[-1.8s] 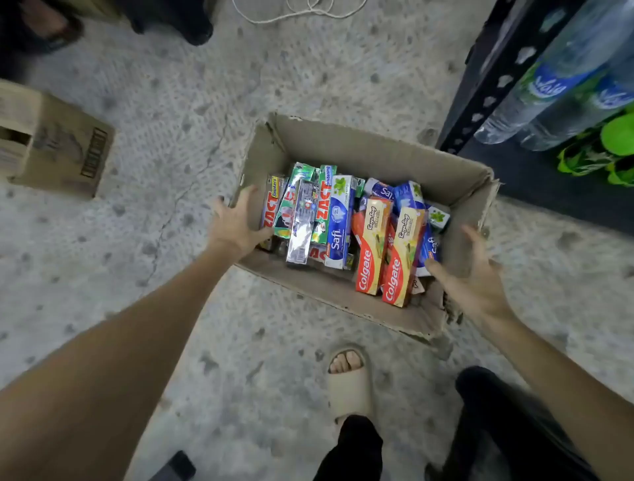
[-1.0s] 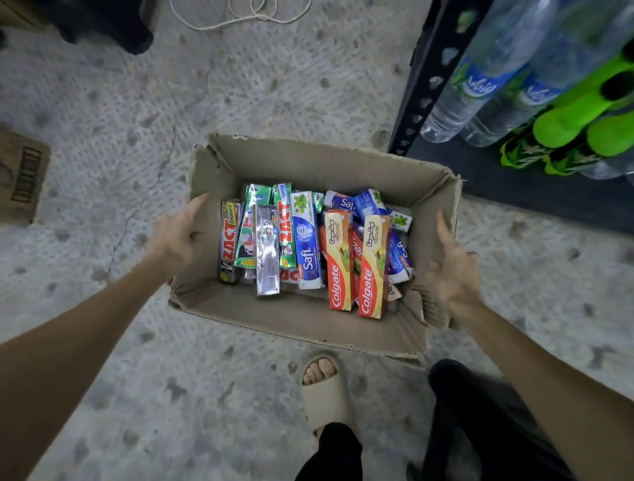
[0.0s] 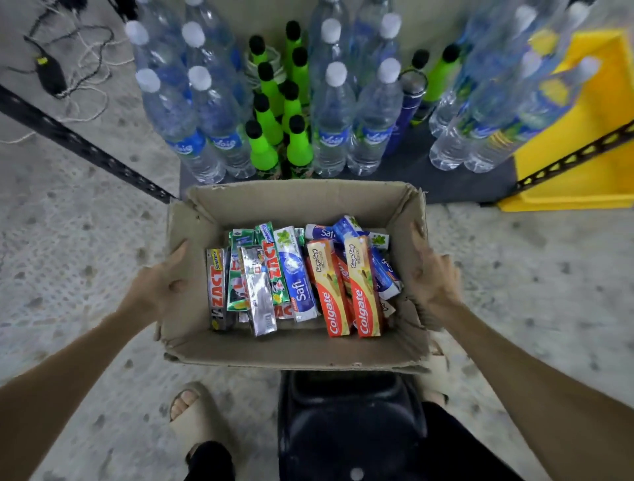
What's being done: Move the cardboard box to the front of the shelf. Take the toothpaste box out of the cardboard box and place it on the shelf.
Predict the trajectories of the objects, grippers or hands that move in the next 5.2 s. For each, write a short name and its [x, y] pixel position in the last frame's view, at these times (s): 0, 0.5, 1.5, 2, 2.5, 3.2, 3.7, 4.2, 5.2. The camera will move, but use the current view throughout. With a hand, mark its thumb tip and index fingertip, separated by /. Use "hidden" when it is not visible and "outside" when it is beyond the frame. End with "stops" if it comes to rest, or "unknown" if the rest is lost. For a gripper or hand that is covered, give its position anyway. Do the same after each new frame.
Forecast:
open cardboard box: [295, 276] [353, 268] [349, 259] stops
silver Zact toothpaste box: [258, 291] [312, 282] [308, 270] [306, 275] [306, 276] [305, 275] [302, 267] [300, 213] outside
red and cream Colgate toothpaste box: [329, 288] [374, 280] [369, 268] [369, 272] [367, 273] [366, 269] [365, 258] [378, 205] outside
blue Safi toothpaste box: [295, 274] [343, 268] [336, 258] stops
red and cream Colgate toothpaste box: [363, 287] [405, 278] [397, 268] [397, 272] [396, 272] [397, 267] stops
green Zact toothpaste box: [272, 262] [325, 259] [318, 247] [317, 255] [317, 258] [313, 247] stops
blue Safi toothpaste box: [371, 258] [413, 254] [405, 242] [401, 255] [398, 254] [398, 241] stops
green Zact toothpaste box: [239, 270] [296, 270] [291, 259] [291, 269] [288, 271] hidden hidden hidden hidden
left hand: [177, 284]/[180, 241] [247, 266]/[249, 240] [254, 250]/[252, 221] [265, 266]/[246, 232] [270, 284]/[246, 239] [308, 268]/[293, 251] [313, 257]/[285, 228] [317, 228]/[290, 179] unknown
right hand: [424, 269]/[417, 218] [456, 262]/[450, 220] [444, 254]/[439, 212] [416, 262]/[437, 220] [405, 265]/[437, 221] [363, 268]/[386, 243] [354, 261]/[374, 226] [366, 226]/[387, 168] unknown

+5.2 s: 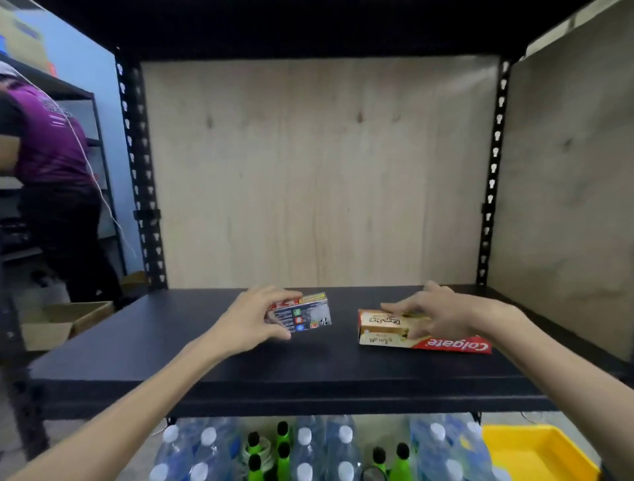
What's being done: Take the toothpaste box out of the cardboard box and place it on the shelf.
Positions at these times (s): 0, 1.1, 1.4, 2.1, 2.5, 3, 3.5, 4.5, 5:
silver Zact toothpaste box: [297, 314] [357, 281] stops
red and cream Colgate toothpaste box: [424, 331] [441, 284] [438, 283] stops
left hand: [293, 338]/[303, 296] [365, 289]/[366, 272] [365, 288]/[364, 270] [372, 301]/[357, 272] [378, 420]/[370, 379] outside outside outside outside
right hand: [405, 329]/[378, 300] [430, 288]/[424, 275] [431, 286]/[425, 272] [439, 298]/[445, 286] [429, 407]/[451, 374] outside outside outside outside

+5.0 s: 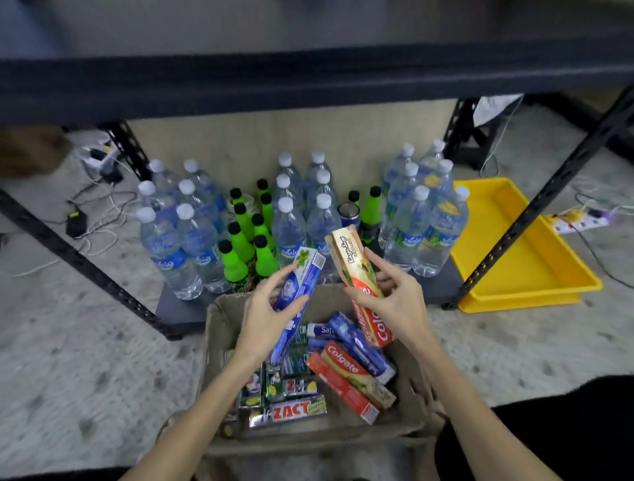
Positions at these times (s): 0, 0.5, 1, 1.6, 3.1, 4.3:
blue Safi toothpaste box: [295, 303] [267, 32] outside outside stops
red and cream Colgate toothpaste box: [361, 286] outside outside outside outside outside
left hand: [307, 298]/[299, 265] [282, 34]/outside outside outside [296, 243]/[292, 224] [335, 384]/[324, 344]
right hand: [351, 291]/[369, 249] [484, 18]/outside outside outside [359, 249]/[362, 220] [345, 382]/[352, 340]

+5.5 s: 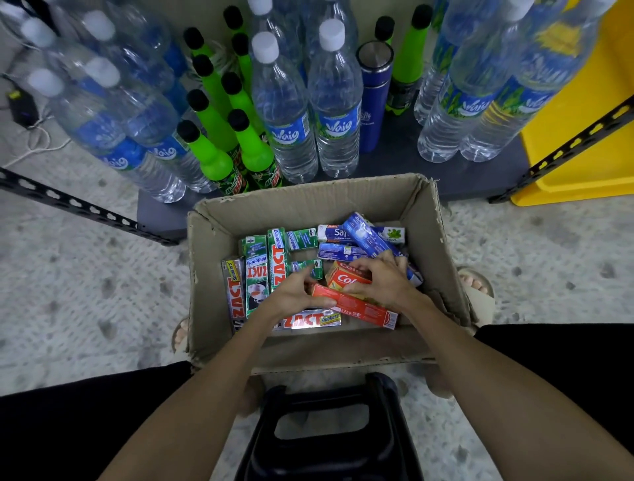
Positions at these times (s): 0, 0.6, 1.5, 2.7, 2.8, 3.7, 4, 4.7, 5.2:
red and cream Colgate toothpaste box: [354, 306] [254, 223] hidden hidden hidden hidden hidden hidden hidden
red and cream Colgate toothpaste box: [361, 284] [391, 193] hidden hidden hidden hidden hidden hidden hidden
left hand: [334, 303]/[317, 266] [187, 196]/[187, 167] unknown
right hand: [342, 288]/[351, 264] [323, 167]/[320, 121] unknown

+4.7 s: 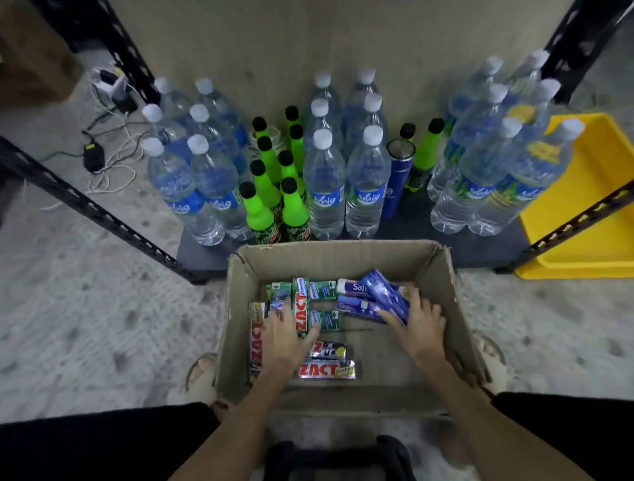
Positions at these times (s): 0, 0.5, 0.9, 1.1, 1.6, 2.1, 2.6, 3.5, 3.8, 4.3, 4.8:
green Zact toothpaste box: [300, 310] [304, 307] [321, 301] [315, 276] [299, 55] outside outside outside outside outside outside
blue Safi toothpaste box: [391, 300] [390, 301] [384, 296] [394, 275] [571, 103] hidden outside outside outside outside outside
left hand: [317, 320]/[284, 299] [315, 318]/[295, 299] [322, 316]/[311, 294] [314, 297]/[308, 266] [275, 120]/outside unknown
right hand: [379, 312]/[408, 293] [405, 341]/[404, 293] [393, 325]/[398, 290] [401, 299]/[411, 261] [607, 146]/outside unknown

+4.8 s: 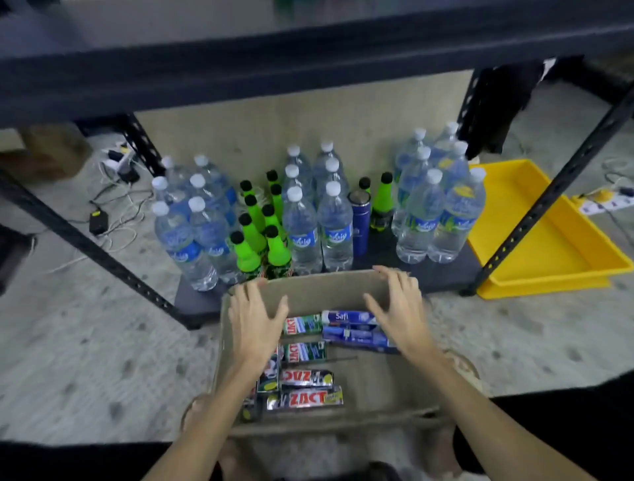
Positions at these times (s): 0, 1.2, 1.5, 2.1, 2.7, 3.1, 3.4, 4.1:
green Zact toothpaste box: [269, 369] [274, 348] [279, 345] [281, 306] [215, 19] outside outside outside
blue Safi toothpaste box: [361, 338] [358, 348] [358, 344] [361, 297] [504, 25] outside outside outside
left hand: [284, 297]/[263, 284] [293, 360]/[267, 330] [293, 360]/[268, 331] [287, 324]/[256, 282] [214, 93]/outside outside outside outside
right hand: [368, 295]/[378, 271] [383, 373]/[379, 354] [379, 363]/[371, 338] [384, 313]/[378, 291] [553, 64]/outside outside outside outside

